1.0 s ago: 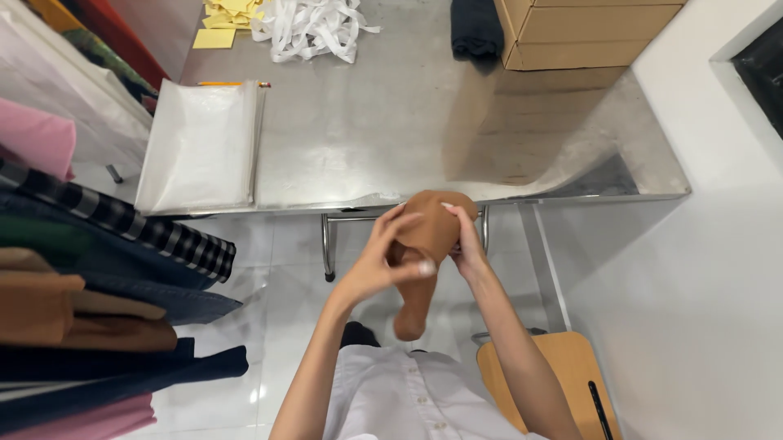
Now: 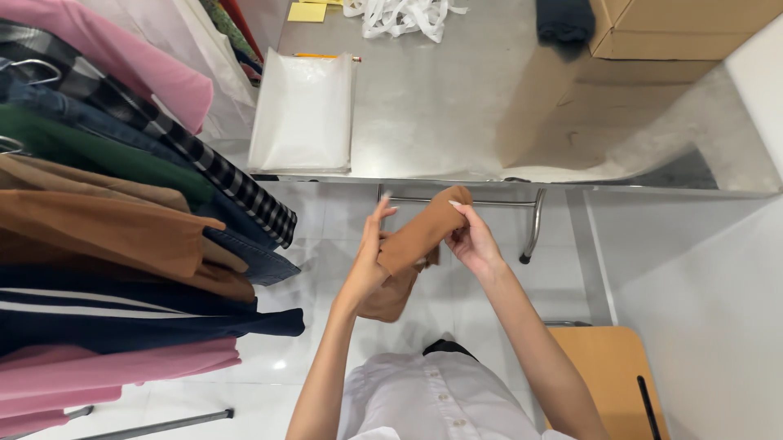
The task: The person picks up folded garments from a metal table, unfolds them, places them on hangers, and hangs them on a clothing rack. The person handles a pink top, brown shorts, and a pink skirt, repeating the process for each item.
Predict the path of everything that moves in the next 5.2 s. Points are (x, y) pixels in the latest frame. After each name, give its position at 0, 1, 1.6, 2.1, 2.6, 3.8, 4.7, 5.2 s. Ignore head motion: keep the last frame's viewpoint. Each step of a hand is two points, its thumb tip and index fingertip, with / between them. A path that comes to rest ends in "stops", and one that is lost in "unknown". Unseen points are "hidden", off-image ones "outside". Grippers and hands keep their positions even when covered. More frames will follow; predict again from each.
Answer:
brown long-sleeved top: (414, 251) (385, 311) (410, 301) (389, 390) outside outside outside outside
left hand: (402, 266)/(382, 203) (357, 254)/(355, 244) (369, 266)/(375, 270) (329, 325)/(321, 322) outside outside outside outside
right hand: (454, 203)/(456, 212) (387, 264)/(415, 242) (472, 265)/(463, 274) (478, 366)/(475, 346) (455, 409)/(459, 413) outside outside (263, 427)/outside

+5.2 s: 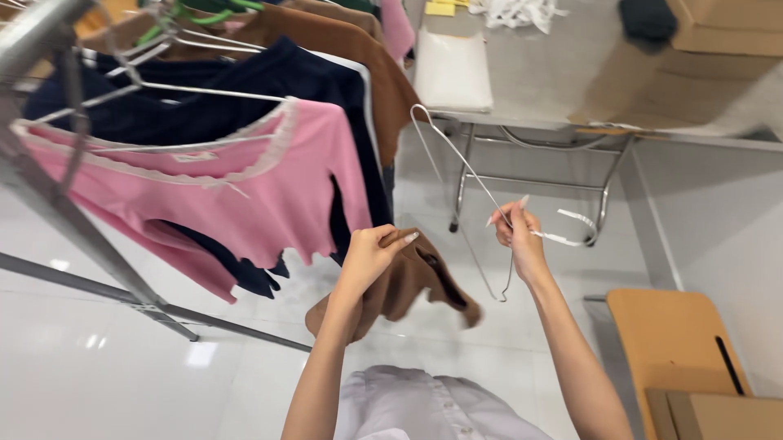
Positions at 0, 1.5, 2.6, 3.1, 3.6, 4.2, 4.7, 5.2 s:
brown long-sleeved top: (404, 284) (448, 309) (490, 292) (428, 282) (334, 247) (230, 242) (222, 257) (222, 257)
white wire hanger: (482, 205) (566, 291) (529, 245) (428, 219) (262, 145) (125, 160) (110, 163) hidden
left hand: (406, 242)/(400, 244) (497, 277)/(488, 283) (465, 251)/(443, 248) (364, 230)/(351, 238) (245, 200)/(225, 197) (217, 192)/(228, 199) (288, 181)/(299, 193) (482, 136)/(485, 153)
right hand: (518, 198)/(495, 223) (588, 265)/(569, 301) (511, 239)/(500, 233) (516, 228)/(518, 229) (381, 169)/(382, 180) (277, 174)/(282, 179) (372, 157)/(367, 160) (611, 147)/(599, 154)

